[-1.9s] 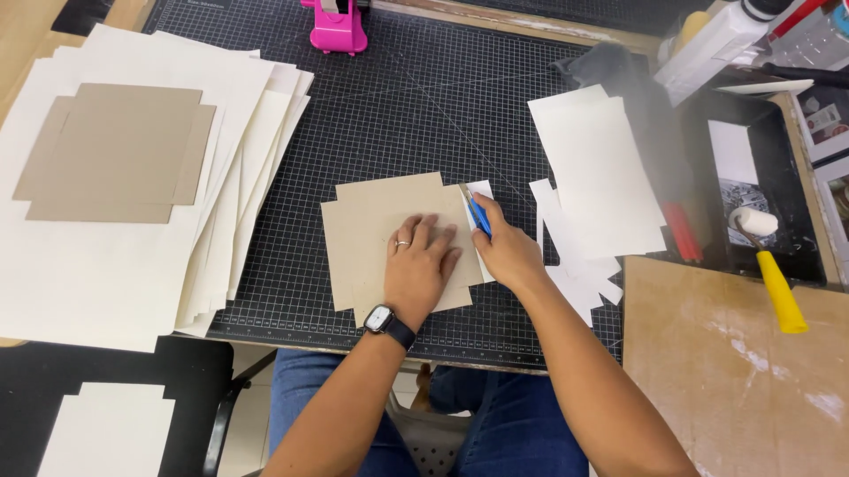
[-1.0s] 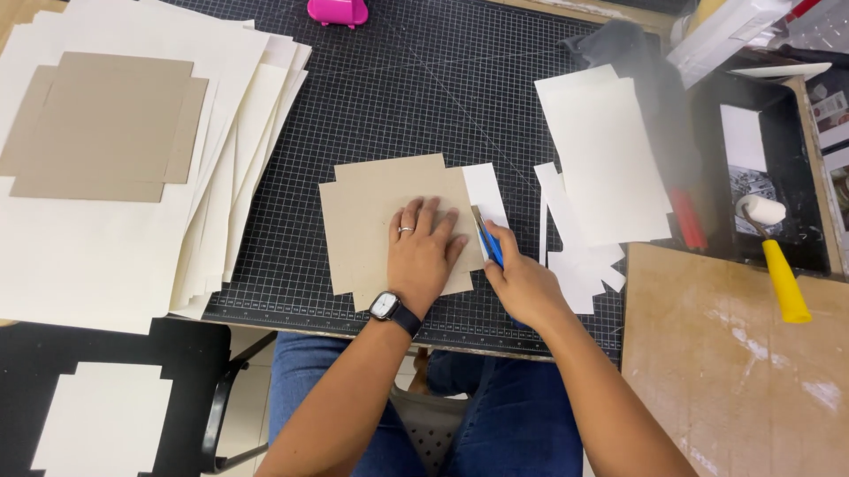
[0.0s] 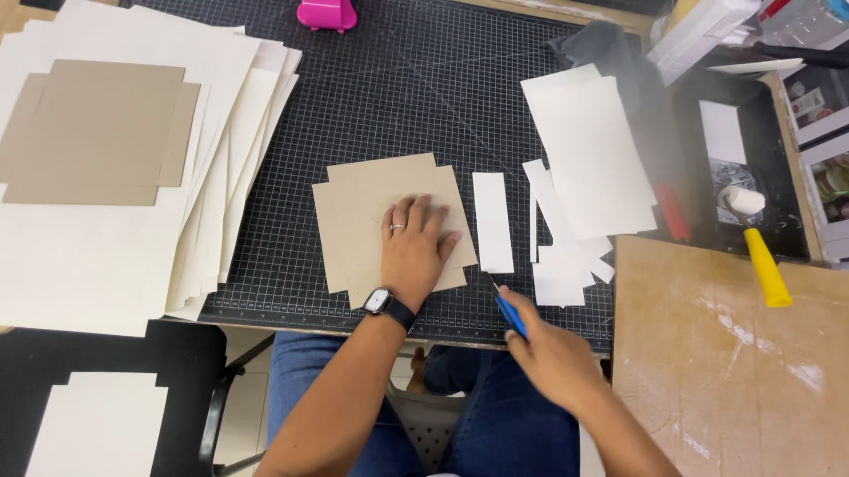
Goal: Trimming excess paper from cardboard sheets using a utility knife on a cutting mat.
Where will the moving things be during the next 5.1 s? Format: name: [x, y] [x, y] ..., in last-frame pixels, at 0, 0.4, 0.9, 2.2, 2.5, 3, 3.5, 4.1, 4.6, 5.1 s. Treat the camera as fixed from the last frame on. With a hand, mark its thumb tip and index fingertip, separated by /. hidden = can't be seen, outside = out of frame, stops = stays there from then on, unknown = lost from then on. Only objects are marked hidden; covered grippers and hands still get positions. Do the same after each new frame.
blue utility knife: [509, 313] [531, 270] [482, 224] [492, 276] [490, 277] [491, 275] [488, 280] [484, 282] [485, 282] [494, 276]
notched cardboard with white backing: [391, 229] [395, 225] [393, 230] outside outside [94, 437] stops
notched cardboard on white paper sheet: [100, 133] [100, 133] [100, 133] [100, 133] [100, 133] [100, 133] [100, 133] [100, 133] [87, 151] [202, 177]
left hand: [458, 231]/[446, 207] [438, 231]/[433, 220] [365, 247]/[348, 228] outside outside [49, 393]/[41, 379] [50, 224]/outside [117, 293]/[133, 264] [113, 251]/[103, 228] [294, 302]/[312, 281]
right hand: [514, 333]/[509, 286] [527, 294]/[530, 256] [473, 234]/[496, 193] [488, 270]/[505, 240] [487, 271]/[502, 242] [489, 272]/[506, 239] [486, 280]/[503, 240] [483, 284]/[500, 246] [483, 286]/[500, 245] [490, 279]/[508, 242]

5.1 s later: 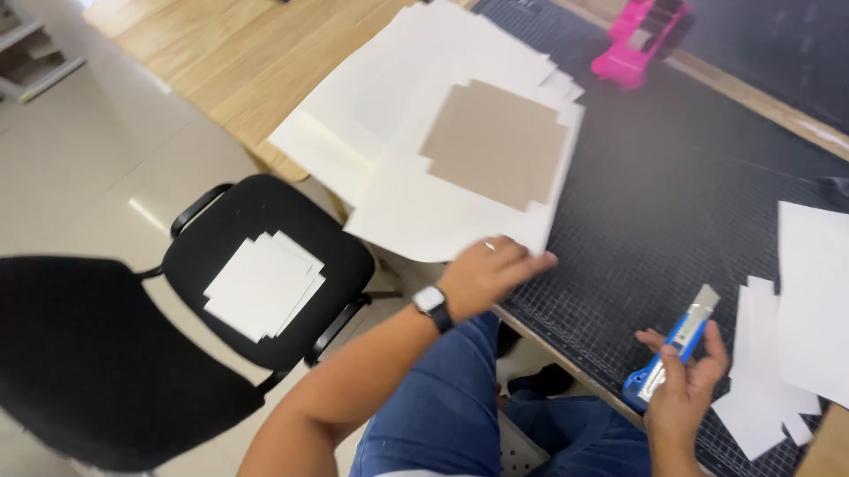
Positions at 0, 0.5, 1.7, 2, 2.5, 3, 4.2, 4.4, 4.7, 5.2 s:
blue utility knife: [674, 347] [724, 382] [674, 316] [728, 315] [722, 275] [718, 275] [703, 359] [701, 377] [693, 408] [766, 371]
notched cardboard on white paper sheet: [495, 143] [614, 269] [635, 266] [633, 263] [622, 264] stops
left hand: [523, 263]/[551, 254] [523, 370]/[542, 372] [512, 250]/[512, 254] [602, 279]/[608, 267] [676, 295]/[679, 275] [672, 296]/[676, 276] [674, 301]/[676, 275] [675, 301]/[676, 275] [678, 298]/[678, 274] [621, 335]/[624, 320]
right hand: [668, 348]/[708, 326] [721, 376]/[776, 373] [658, 331]/[687, 297] [712, 321]/[744, 298] [709, 287]/[723, 260] [708, 289]/[718, 263] [695, 383]/[704, 351] [694, 398]/[702, 366] [684, 424]/[698, 386] [731, 377]/[769, 340]

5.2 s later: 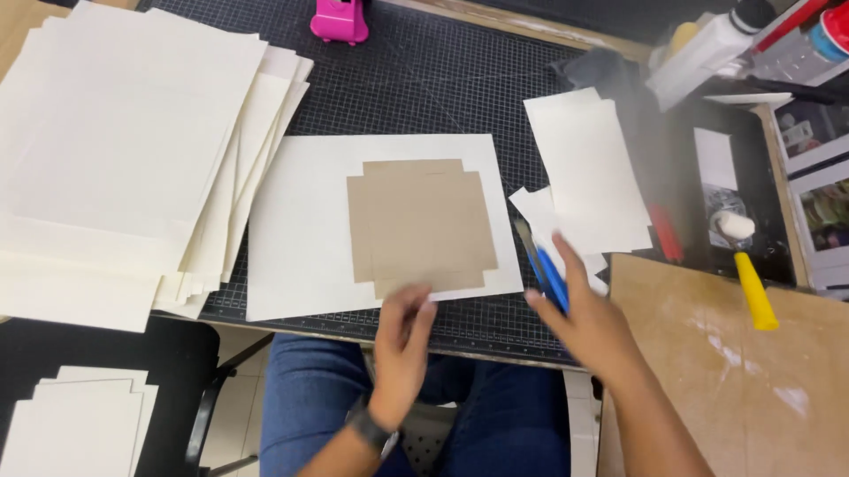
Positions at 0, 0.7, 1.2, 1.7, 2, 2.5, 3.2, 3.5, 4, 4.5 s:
blue utility knife: [549, 276] [474, 255] [501, 294] [424, 262] [410, 282] [390, 278] [478, 320] [484, 335] [485, 346] [634, 263]
notched cardboard on white paper sheet: [421, 228] [414, 300] [420, 263] [373, 191] [361, 196] stops
long white paper strip: hidden hidden hidden hidden hidden hidden [350, 281] [346, 301] [382, 333] [608, 199]
left hand: [430, 309]/[430, 291] [368, 359]/[357, 351] [377, 246]/[373, 221] [354, 138]/[342, 92] [348, 249]/[340, 219] [352, 252]/[340, 223] [351, 253]/[338, 223] [359, 287]/[340, 252] [384, 321]/[369, 284] [345, 283]/[330, 254]
right hand: [527, 297]/[544, 244] [480, 278]/[482, 251] [487, 315]/[496, 291] [404, 278]/[418, 258] [408, 302]/[400, 261] [412, 301]/[394, 274] [490, 341]/[467, 304] [459, 358]/[472, 338] [462, 355]/[478, 339] [612, 254]/[641, 262]

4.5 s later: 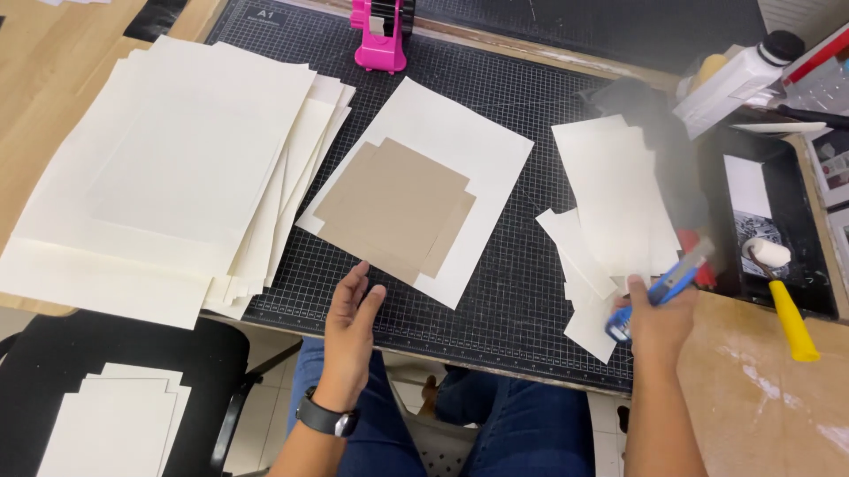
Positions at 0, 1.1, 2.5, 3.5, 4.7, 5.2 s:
blue utility knife: [661, 289] [496, 246] [441, 205] [490, 312] [504, 258] [585, 319]
notched cardboard on white paper sheet: [394, 212] [380, 238] [376, 237] [376, 237] [382, 213] [459, 177]
large white paper offcut: hidden hidden hidden [490, 215] [484, 233] [367, 339]
left hand: [377, 292]/[365, 264] [325, 253]/[307, 217] [437, 232]/[423, 208] [435, 229]/[422, 204] [342, 215]/[331, 189] [481, 95]/[511, 93]
right hand: [638, 279]/[668, 289] [471, 247]/[486, 242] [450, 226]/[445, 193] [499, 341]/[491, 296] [497, 256]/[511, 219] [576, 324]/[599, 289]

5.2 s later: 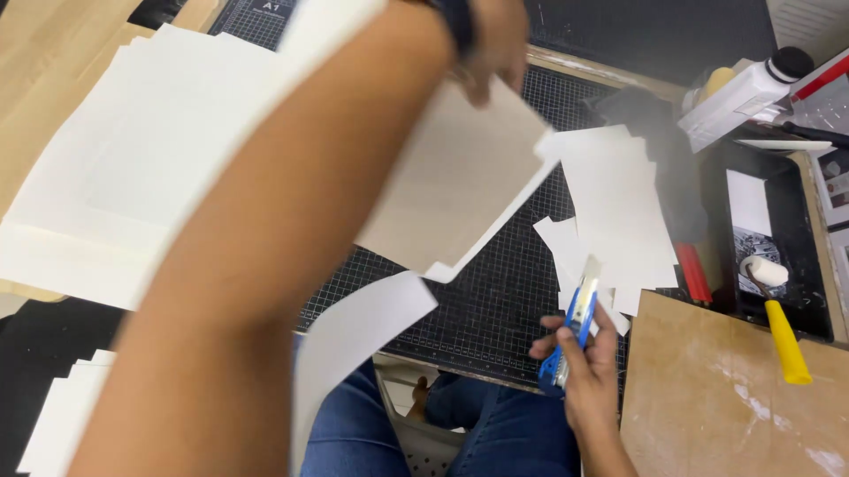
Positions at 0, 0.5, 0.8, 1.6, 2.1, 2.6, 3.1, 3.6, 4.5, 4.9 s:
blue utility knife: [572, 327] [543, 335] [524, 292] [498, 253] [510, 252] [473, 288] [446, 317] [447, 314] [455, 331] [661, 295]
notched cardboard on white paper sheet: [451, 179] [468, 214] [445, 199] [445, 199] [445, 199] [460, 220] stops
large white paper offcut: [352, 338] [302, 192] [308, 213] [355, 265] [357, 190] [361, 243] [359, 246] [359, 246] [367, 284] [579, 221]
left hand: [476, 96]/[507, 95] [508, 198]/[539, 180] [406, 231]/[399, 198] [314, 232]/[303, 183] [427, 242]/[420, 207] [420, 257]/[426, 229] [420, 255]/[424, 226] [419, 254]/[422, 225] [367, 378]/[392, 341] [423, 316]/[428, 277]
right hand: [563, 332]/[588, 297] [533, 344]/[553, 310] [519, 293]/[542, 267] [497, 250]/[509, 234] [496, 250]/[524, 229] [467, 309]/[481, 270] [447, 345]/[449, 302] [463, 365]/[449, 315] [429, 340]/[444, 323] [619, 300]/[644, 291]

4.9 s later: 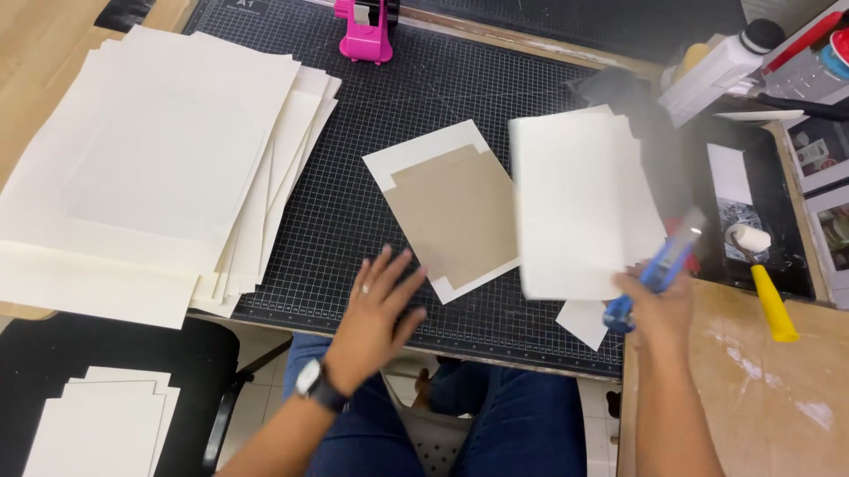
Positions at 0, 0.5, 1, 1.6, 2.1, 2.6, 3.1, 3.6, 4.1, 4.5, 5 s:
blue utility knife: [654, 272] [668, 273] [499, 181] [515, 293] [476, 219] [474, 214] [479, 230] [497, 280] [519, 342] [508, 224] [466, 197]
notched cardboard on white paper sheet: [455, 216] [467, 218] [456, 218] [407, 255] [404, 246] [404, 246] [404, 246] [404, 246] [404, 246] [404, 246] [411, 248]
large white paper offcut: [570, 205] [615, 220] stops
left hand: [425, 310]/[427, 270] [445, 199]/[425, 160] [430, 225]/[393, 209] [390, 191]/[411, 172] [455, 231]/[452, 209] [460, 233]/[454, 211] [462, 237]/[452, 212] [461, 237]/[452, 212] [462, 233]/[453, 210] [438, 322]/[436, 300] [368, 305]/[370, 289]
right hand: [614, 280]/[638, 269] [627, 276]/[654, 274] [495, 211]/[509, 188] [496, 303]/[511, 282] [471, 236]/[477, 201] [474, 235]/[474, 201] [484, 254]/[478, 220] [502, 309]/[496, 270] [524, 370]/[515, 318] [503, 255]/[508, 212] [479, 226]/[472, 194]

